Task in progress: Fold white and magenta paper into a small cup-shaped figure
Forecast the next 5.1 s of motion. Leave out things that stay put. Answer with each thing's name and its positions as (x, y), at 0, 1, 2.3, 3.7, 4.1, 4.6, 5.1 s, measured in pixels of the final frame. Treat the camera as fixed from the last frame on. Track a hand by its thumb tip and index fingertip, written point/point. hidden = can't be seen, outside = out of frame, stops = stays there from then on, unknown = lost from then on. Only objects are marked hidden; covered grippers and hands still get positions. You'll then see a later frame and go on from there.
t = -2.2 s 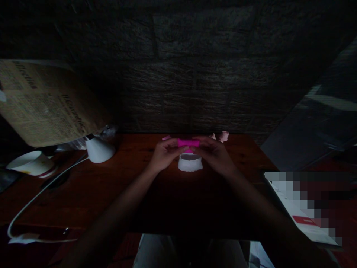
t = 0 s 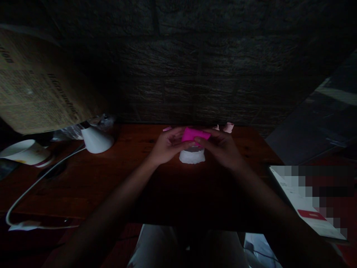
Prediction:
left hand: (195, 146)/(194, 133) (195, 145)/(194, 139) (194, 139)/(192, 145) (187, 129)/(191, 133) (192, 137)/(190, 140) (195, 135)/(194, 136) (192, 138)/(192, 134)
right hand: (194, 141)/(193, 136) (194, 142)/(190, 133) (191, 149)/(188, 133) (201, 133)/(194, 125) (199, 135)/(192, 133) (198, 137)/(193, 134) (195, 139)/(190, 140)

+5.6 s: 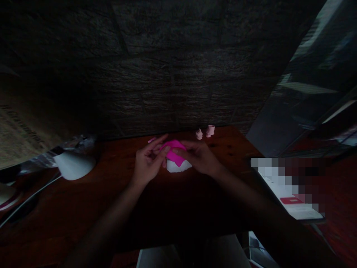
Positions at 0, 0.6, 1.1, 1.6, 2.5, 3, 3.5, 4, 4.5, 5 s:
left hand: (171, 147)/(173, 138) (176, 153)/(176, 139) (175, 151)/(175, 145) (176, 152)/(172, 155) (173, 151)/(171, 153) (174, 152)/(173, 156) (174, 156)/(170, 167) (176, 161)/(177, 166) (171, 155)/(170, 163) (169, 160)/(170, 146)
right hand: (173, 151)/(168, 153) (171, 162)/(170, 144) (166, 166)/(165, 145) (168, 168)/(165, 143) (169, 160)/(168, 153) (176, 152)/(175, 147) (176, 157)/(174, 151) (173, 151)/(176, 155) (172, 152)/(169, 152) (170, 155)/(171, 154)

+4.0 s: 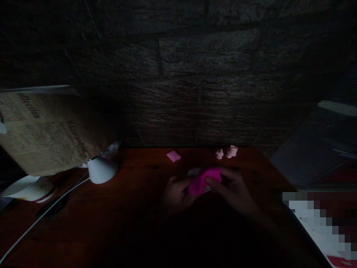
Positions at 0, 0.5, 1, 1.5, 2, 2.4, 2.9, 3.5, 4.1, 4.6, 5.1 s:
magenta paper: (204, 180) (196, 179) (198, 182) (197, 183) (197, 179) (201, 182) (200, 181) (201, 174) (202, 169) (199, 173) (201, 176)
left hand: (202, 187)/(200, 192) (194, 178)/(191, 185) (199, 189)/(197, 171) (189, 173)/(193, 183) (196, 173)/(195, 181) (198, 173)/(197, 185) (203, 175)/(202, 181) (197, 171)/(197, 168) (194, 174)/(196, 166) (197, 183)/(201, 170) (199, 186)/(204, 175)
right hand: (203, 180)/(203, 182) (198, 178)/(193, 175) (198, 182)/(196, 178) (200, 178)/(194, 179) (202, 176)/(197, 176) (203, 174)/(205, 188) (207, 171)/(203, 184) (200, 178)/(199, 175) (209, 173)/(204, 166) (209, 184)/(202, 165) (209, 185)/(200, 166)

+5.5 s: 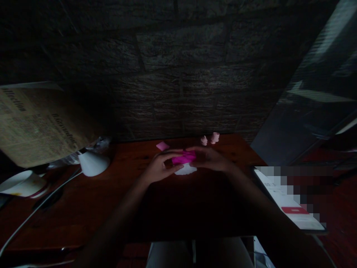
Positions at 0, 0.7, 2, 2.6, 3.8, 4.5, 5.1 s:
left hand: (183, 166)/(186, 155) (183, 168)/(186, 155) (186, 168)/(181, 144) (186, 168)/(181, 145) (178, 151)/(177, 144) (185, 157)/(181, 148) (184, 157)/(181, 171)
right hand: (191, 166)/(184, 151) (191, 167)/(184, 152) (189, 160)/(185, 150) (190, 167)/(184, 154) (181, 155)/(181, 146) (181, 153)/(182, 156) (182, 153)/(185, 159)

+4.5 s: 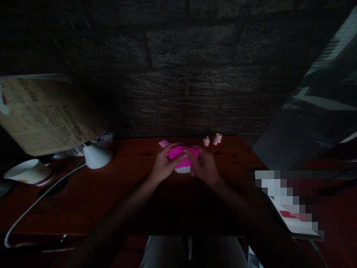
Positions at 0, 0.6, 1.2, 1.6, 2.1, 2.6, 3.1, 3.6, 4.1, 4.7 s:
magenta paper: (184, 156) (185, 157) (184, 158) (186, 159) (186, 162) (186, 162) (187, 160) (185, 166) (180, 154) (182, 154)
left hand: (187, 156)/(184, 147) (187, 156)/(183, 169) (184, 156)/(185, 168) (190, 165)/(186, 172) (191, 171)/(188, 176) (182, 153)/(176, 164) (186, 158)/(180, 164) (189, 161)/(184, 170) (181, 149)/(179, 157) (181, 149)/(179, 159)
right hand: (184, 152)/(184, 155) (185, 151)/(187, 158) (183, 157)/(181, 170) (187, 153)/(194, 169) (186, 155)/(194, 167) (187, 153)/(196, 169) (194, 149)/(196, 168) (188, 150)/(197, 169) (183, 154)/(190, 167) (184, 153)/(191, 164)

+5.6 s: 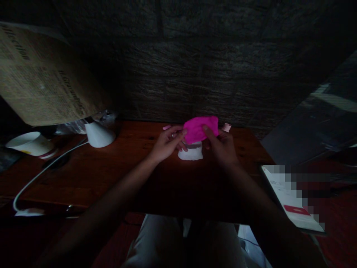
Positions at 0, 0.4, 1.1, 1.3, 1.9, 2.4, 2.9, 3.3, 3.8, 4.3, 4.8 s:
magenta paper: (200, 129) (194, 131) (191, 134) (191, 133) (189, 134) (186, 134) (189, 131) (189, 132) (188, 130) (192, 127) (192, 128)
left hand: (189, 132)/(189, 133) (193, 138)/(190, 134) (192, 138)/(189, 136) (192, 138)/(188, 137) (189, 136)/(186, 133) (187, 133)/(184, 137) (188, 131)/(185, 142) (194, 142)/(189, 147) (192, 137)/(187, 147) (188, 133)/(185, 144) (194, 144)/(192, 133)
right hand: (202, 127)/(207, 142) (194, 133)/(196, 138) (192, 137)/(194, 141) (193, 137)/(193, 139) (192, 135)/(191, 136) (191, 137)/(189, 136) (194, 133)/(193, 136) (194, 133)/(197, 139) (193, 134)/(194, 136) (197, 131)/(199, 135) (197, 132)/(198, 133)

